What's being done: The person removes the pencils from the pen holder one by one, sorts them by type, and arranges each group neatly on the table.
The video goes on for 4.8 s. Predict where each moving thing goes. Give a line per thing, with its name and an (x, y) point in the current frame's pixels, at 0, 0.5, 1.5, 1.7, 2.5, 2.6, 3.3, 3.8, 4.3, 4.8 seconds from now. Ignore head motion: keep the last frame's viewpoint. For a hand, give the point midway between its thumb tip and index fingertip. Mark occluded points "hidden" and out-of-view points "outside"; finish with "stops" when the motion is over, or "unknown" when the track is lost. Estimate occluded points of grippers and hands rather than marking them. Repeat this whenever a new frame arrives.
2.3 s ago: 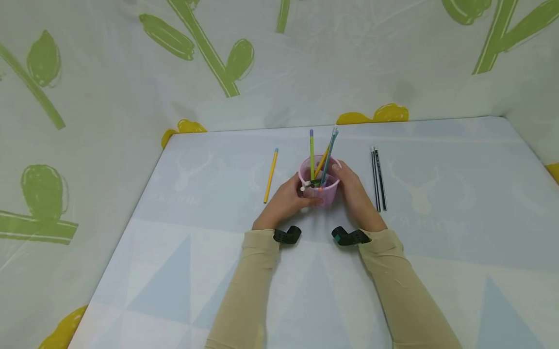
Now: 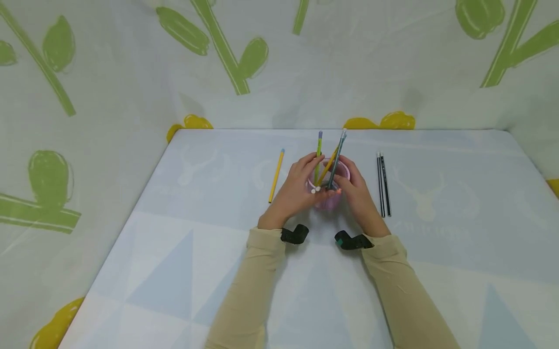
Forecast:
lime green pencil with lavender cap: (319, 158) (311, 156) (271, 151) (271, 151) (267, 162) (266, 162) (266, 166) (271, 172) (273, 169) (277, 175)
left hand: (328, 173) (320, 169) (269, 141) (269, 143) (267, 152) (267, 155) (269, 162) (277, 169) (280, 171) (282, 172)

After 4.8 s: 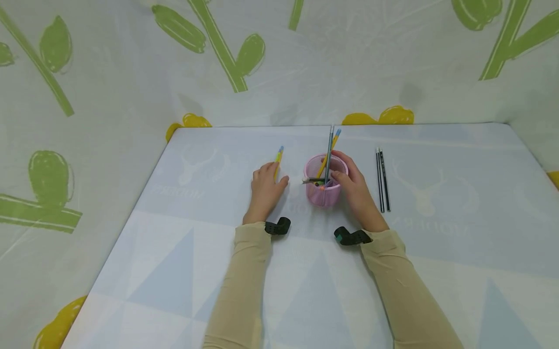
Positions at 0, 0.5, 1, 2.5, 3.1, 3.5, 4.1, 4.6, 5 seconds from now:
left hand: (281, 169) (283, 168) (284, 162) (321, 172) stops

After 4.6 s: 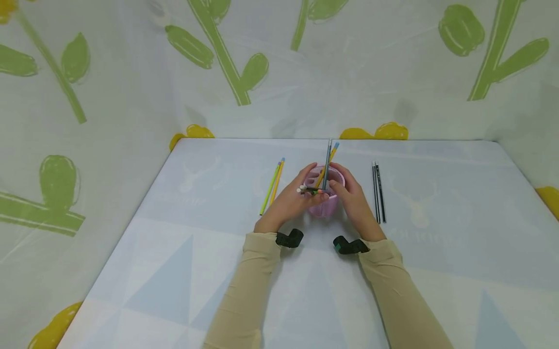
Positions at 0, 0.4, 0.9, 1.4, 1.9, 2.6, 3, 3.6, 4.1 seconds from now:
right hand: (329, 172) (330, 171) (333, 169) (339, 170) (339, 170) (339, 168) (332, 171) (312, 186) (313, 187)

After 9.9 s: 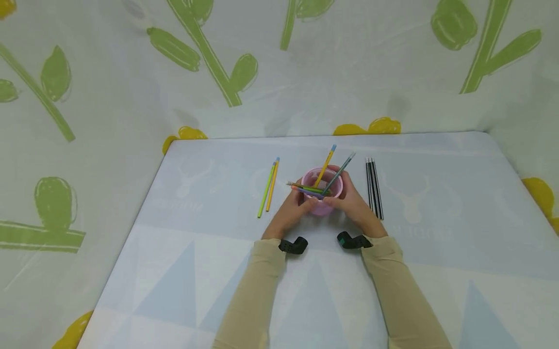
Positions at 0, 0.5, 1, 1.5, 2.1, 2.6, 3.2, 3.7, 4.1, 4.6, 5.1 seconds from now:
purple pencil with orange cap: (307, 191) (305, 185) (303, 182) (293, 181) (260, 180) (248, 184) (242, 189) (249, 191) (253, 191) (256, 190) (256, 186)
left hand: (315, 186) (309, 184) (305, 180) (290, 175) (253, 168) (244, 170) (240, 175) (246, 178) (251, 179) (259, 183) (257, 182)

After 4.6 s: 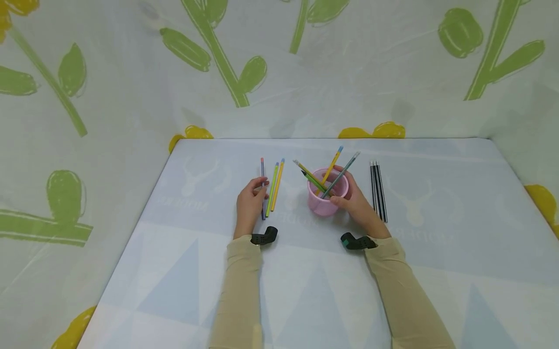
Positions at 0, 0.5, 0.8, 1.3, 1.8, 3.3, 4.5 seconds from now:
left hand: (265, 183) (263, 182) (266, 183) (269, 186) (270, 187) (265, 184) (296, 179)

